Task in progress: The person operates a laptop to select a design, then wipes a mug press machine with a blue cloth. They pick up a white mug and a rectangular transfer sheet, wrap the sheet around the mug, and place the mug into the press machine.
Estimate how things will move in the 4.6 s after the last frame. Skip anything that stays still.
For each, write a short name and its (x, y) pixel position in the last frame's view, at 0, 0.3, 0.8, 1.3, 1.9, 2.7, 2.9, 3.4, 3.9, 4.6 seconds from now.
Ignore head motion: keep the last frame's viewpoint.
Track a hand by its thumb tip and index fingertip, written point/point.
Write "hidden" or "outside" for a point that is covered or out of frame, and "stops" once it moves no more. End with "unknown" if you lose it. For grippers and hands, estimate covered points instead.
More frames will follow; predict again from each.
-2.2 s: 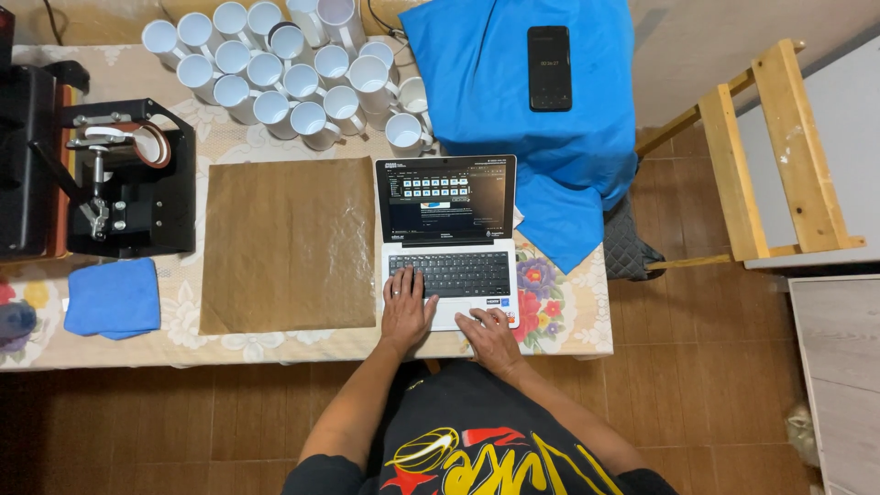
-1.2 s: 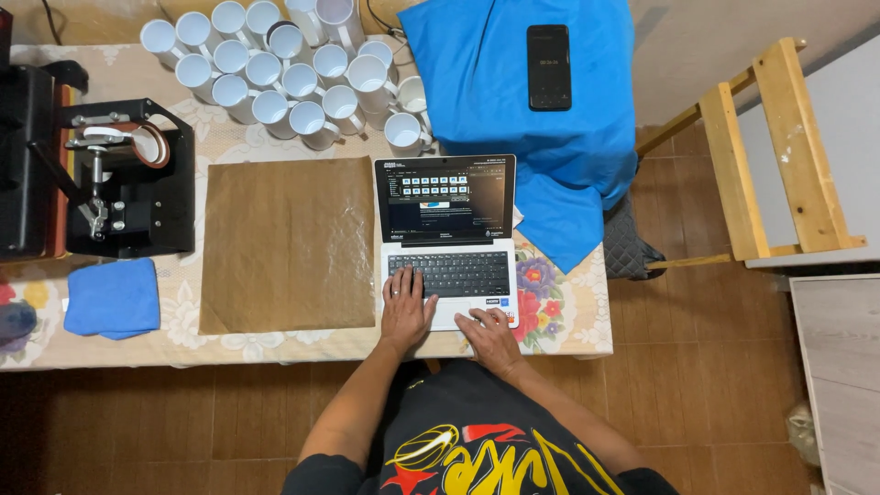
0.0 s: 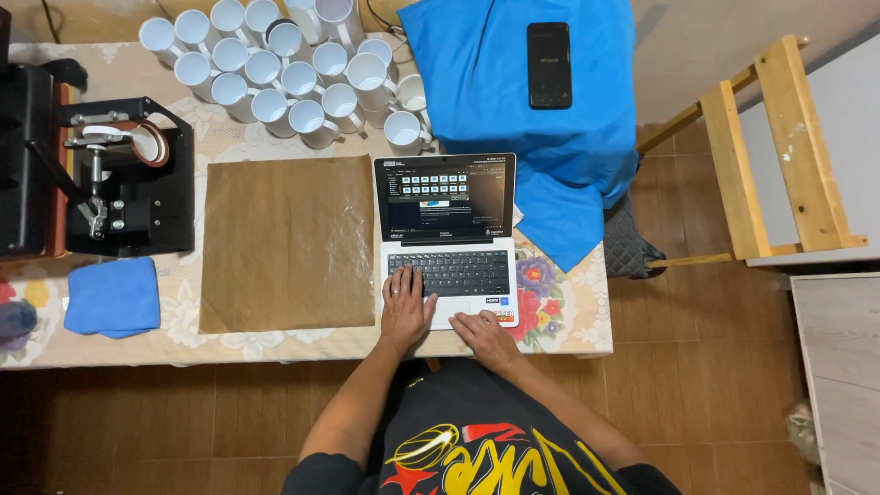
left hand: (436, 292)/(421, 272) (436, 293)/(420, 273) (436, 292)/(420, 273) (436, 293)/(420, 273) (436, 292)/(420, 272) (430, 278)/(408, 255) (430, 277)/(409, 255) (428, 282)/(409, 261) (434, 291)/(420, 270) (436, 292)/(422, 271)

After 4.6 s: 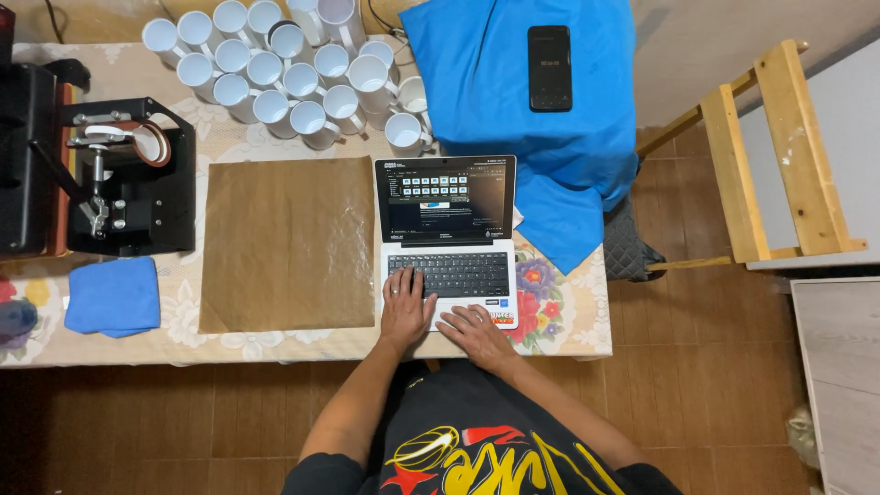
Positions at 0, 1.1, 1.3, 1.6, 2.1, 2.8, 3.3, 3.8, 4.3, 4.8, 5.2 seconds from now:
right hand: (453, 335)/(435, 325) (457, 336)/(444, 326) (457, 331)/(443, 321) (457, 333)/(442, 323) (454, 320)/(463, 284) stops

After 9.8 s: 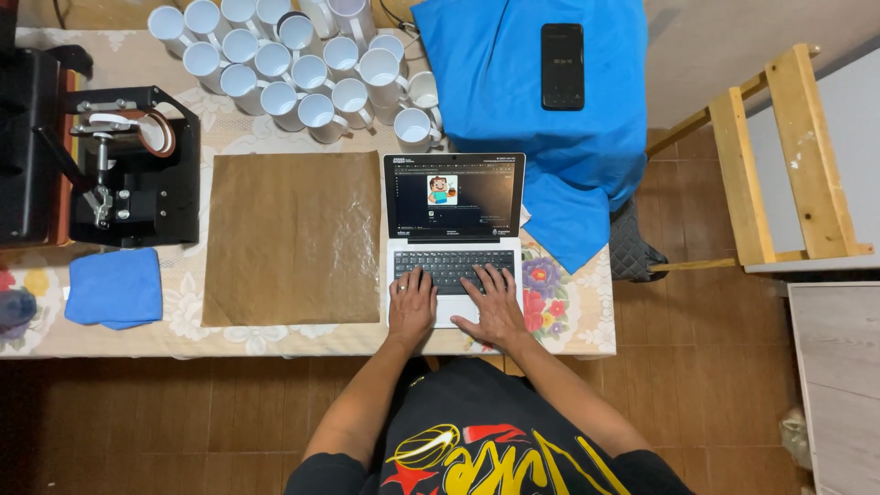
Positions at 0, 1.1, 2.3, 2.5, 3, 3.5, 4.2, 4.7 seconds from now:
right hand: (450, 318)/(460, 280) (450, 318)/(459, 281) (456, 301)/(477, 263) (456, 302)/(477, 264) (458, 303)/(479, 265) (456, 305)/(477, 267) (457, 303)/(478, 265) (453, 320)/(461, 279)

